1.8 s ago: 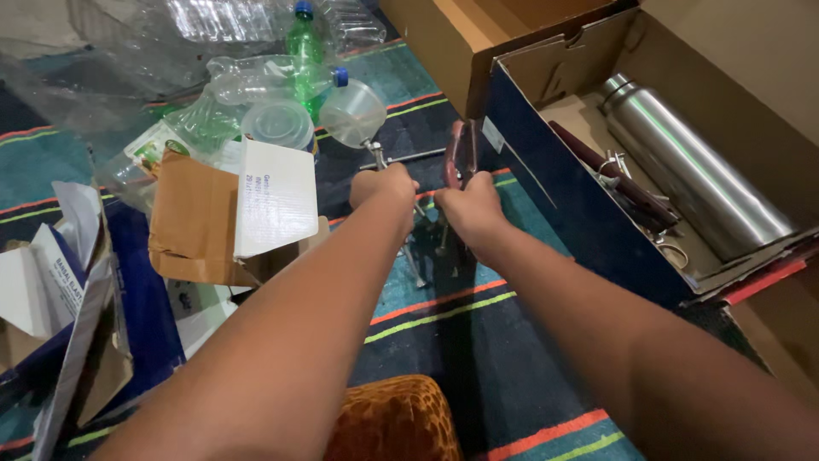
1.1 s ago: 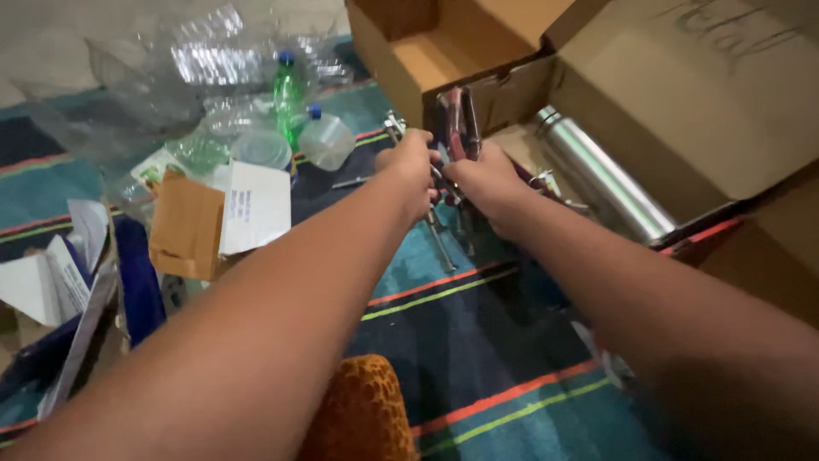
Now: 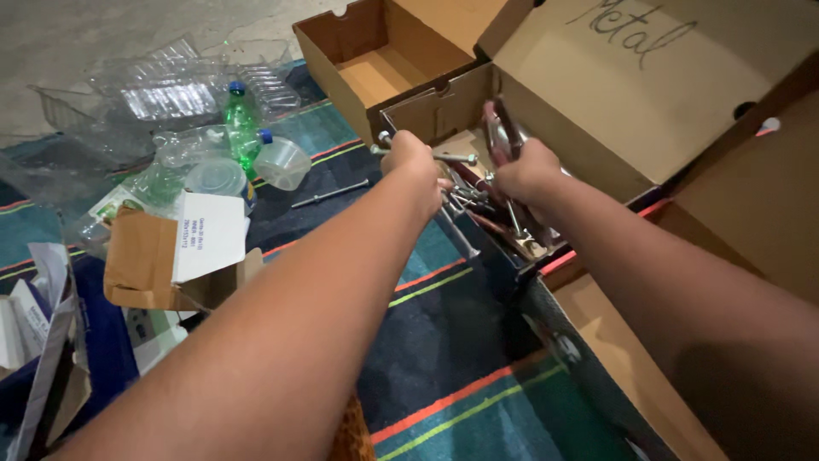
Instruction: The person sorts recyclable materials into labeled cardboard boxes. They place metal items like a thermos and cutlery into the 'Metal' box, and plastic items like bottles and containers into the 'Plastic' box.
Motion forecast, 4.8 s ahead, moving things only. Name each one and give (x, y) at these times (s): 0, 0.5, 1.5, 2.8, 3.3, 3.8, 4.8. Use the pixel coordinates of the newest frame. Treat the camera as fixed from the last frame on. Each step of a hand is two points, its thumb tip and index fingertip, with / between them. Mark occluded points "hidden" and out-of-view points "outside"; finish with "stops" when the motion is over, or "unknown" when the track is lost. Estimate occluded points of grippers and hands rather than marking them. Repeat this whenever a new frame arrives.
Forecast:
bunch of long metal bolts: (433, 182) (416, 197) (481, 175) (481, 189) (495, 197) (491, 190) (482, 175)
bunch of red-handled cutlery: (509, 160) (502, 172) (520, 229) stops
left hand: (410, 142)/(425, 142) (396, 155)/(410, 165) (472, 145)/(481, 154) (476, 169)/(474, 178) (479, 178)/(470, 150) (337, 186)/(335, 161) (317, 231)/(319, 212)
right hand: (498, 188)/(507, 170) (486, 191)/(498, 179) (473, 130)/(466, 153) (499, 173)/(506, 184) (490, 191)/(489, 182) (440, 142)/(443, 139) (388, 212)/(384, 206)

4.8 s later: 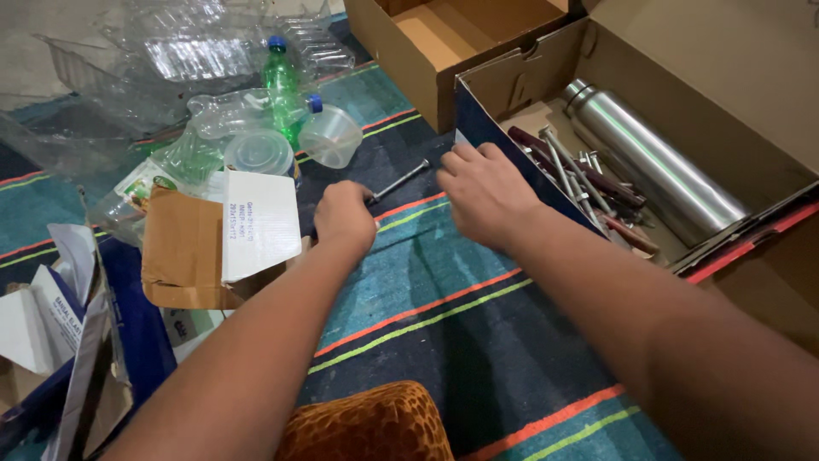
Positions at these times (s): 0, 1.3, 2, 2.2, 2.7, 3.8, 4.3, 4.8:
single long metal bolt: (390, 187) (552, 104) (591, 149) (599, 145) hidden hidden hidden hidden
left hand: (369, 217)/(370, 196) (474, 127)/(498, 107) (545, 175)/(542, 162) (546, 175)/(540, 161) (539, 178)/(537, 161) (537, 193)/(539, 163) (530, 196)/(537, 161) (520, 209)/(534, 165)
right hand: (460, 201)/(454, 193) (519, 136)/(521, 127) (548, 175)/(559, 165) (552, 187)/(558, 180) (550, 188)/(566, 173) (576, 146)/(592, 161) (570, 148)/(573, 168) (562, 160)/(562, 179)

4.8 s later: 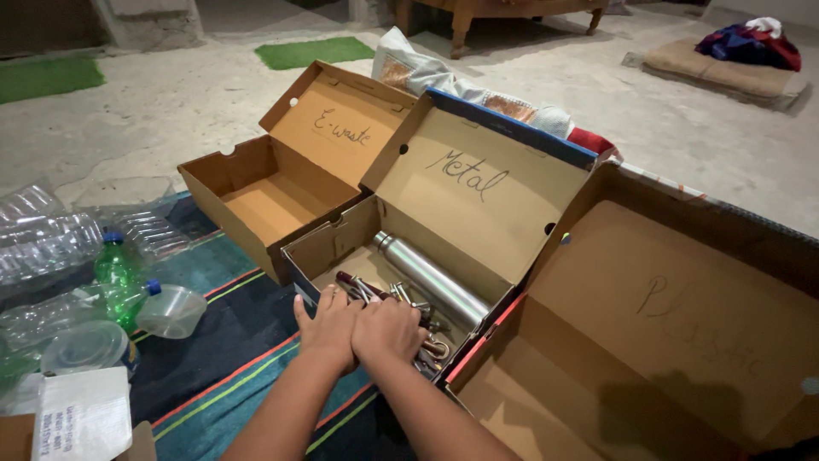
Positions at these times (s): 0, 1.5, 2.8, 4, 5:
clear plastic bottle with blue cap: (70, 310) (70, 310) (70, 310) (70, 310) (282, 289)
left hand: (353, 345)/(359, 305) (346, 354)/(360, 300) (303, 337)/(270, 287) (75, 349)/(60, 293) (271, 305)/(284, 256)
right hand: (373, 301)/(381, 312) (364, 299)/(385, 297) (299, 301)/(326, 260) (174, 345)/(188, 283) (308, 302)/(291, 252)

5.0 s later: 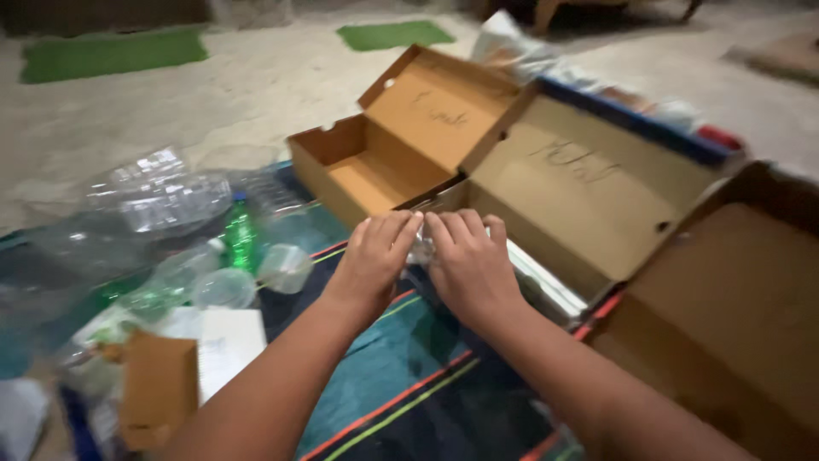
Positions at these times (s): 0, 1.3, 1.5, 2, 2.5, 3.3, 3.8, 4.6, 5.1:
clear plastic bottle with blue cap: (421, 246) (656, 388) (660, 394) (647, 390) (647, 398) (654, 404) (659, 409) stops
left hand: (399, 260)/(419, 217) (632, 385)/(656, 355) (623, 404)/(648, 355) (609, 397)/(643, 361) (604, 417)/(629, 372) (605, 343)/(627, 300) (348, 294)/(360, 241) (130, 328)/(114, 269) (156, 310)/(153, 268)
right hand: (436, 261)/(430, 213) (657, 412)/(669, 381) (664, 422)/(677, 393) (663, 423)/(665, 405) (676, 423)/(672, 409) (658, 367)/(671, 341) (520, 307)/(527, 270) (254, 329)/(248, 260) (259, 306)/(211, 265)

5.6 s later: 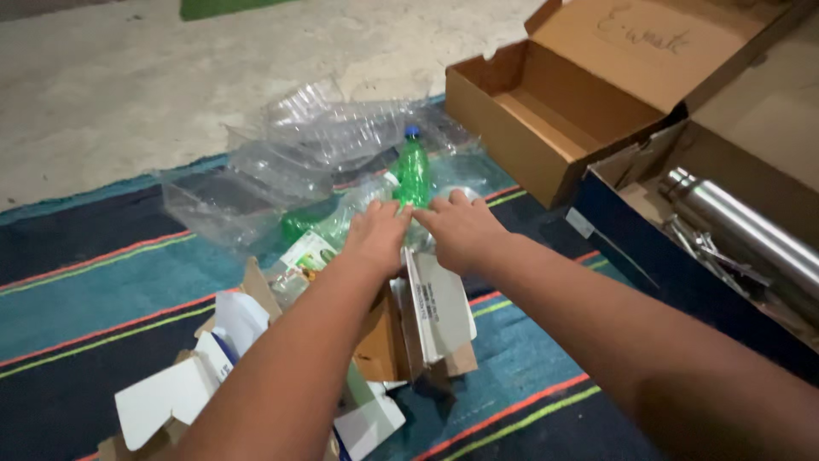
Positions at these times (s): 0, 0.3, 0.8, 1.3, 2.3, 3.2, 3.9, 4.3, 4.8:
round clear plastic lidded container: (415, 230) (426, 238) (513, 224) outside outside outside outside outside outside
small white printed cardboard box: (438, 307) (438, 324) (466, 354) stops
left hand: (404, 259)/(408, 204) (412, 272)/(415, 201) (497, 268)/(511, 185) (794, 307)/outside outside outside outside outside outside
right hand: (448, 247)/(418, 212) (438, 267)/(425, 216) (501, 274)/(519, 172) outside outside outside outside outside outside

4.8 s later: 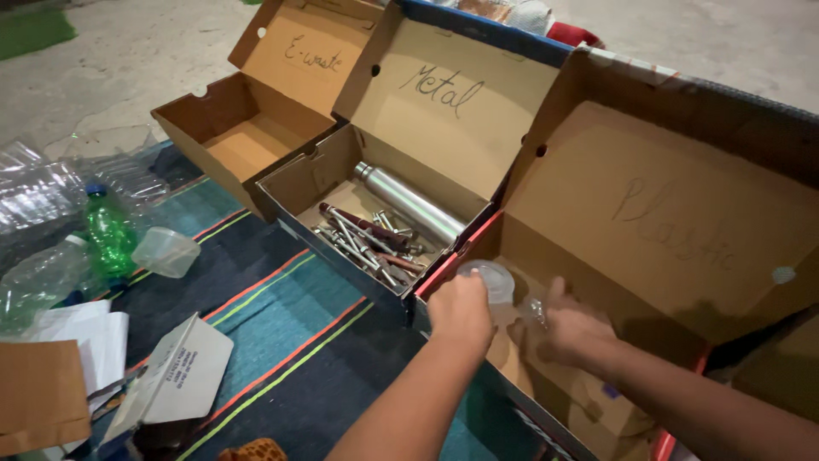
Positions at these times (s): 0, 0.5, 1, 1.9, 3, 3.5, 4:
clear plastic bottle with blue cap: (567, 343) (566, 312) (621, 326) (656, 368) (642, 367) hidden hidden
round clear plastic lidded container: (488, 287) (505, 264) (502, 266) (503, 266) (469, 267) (469, 267) hidden
left hand: (482, 309)/(471, 282) (486, 328)/(483, 261) (493, 337)/(482, 269) (489, 334)/(482, 271) (474, 288)/(472, 242) (299, 274)/(260, 200) (188, 271)/(129, 200)
right hand: (547, 356)/(535, 313) (546, 333)/(545, 292) (589, 339)/(585, 325) (650, 385)/(627, 359) (497, 266)/(494, 250) (317, 258)/(290, 195) (229, 266)/(180, 192)

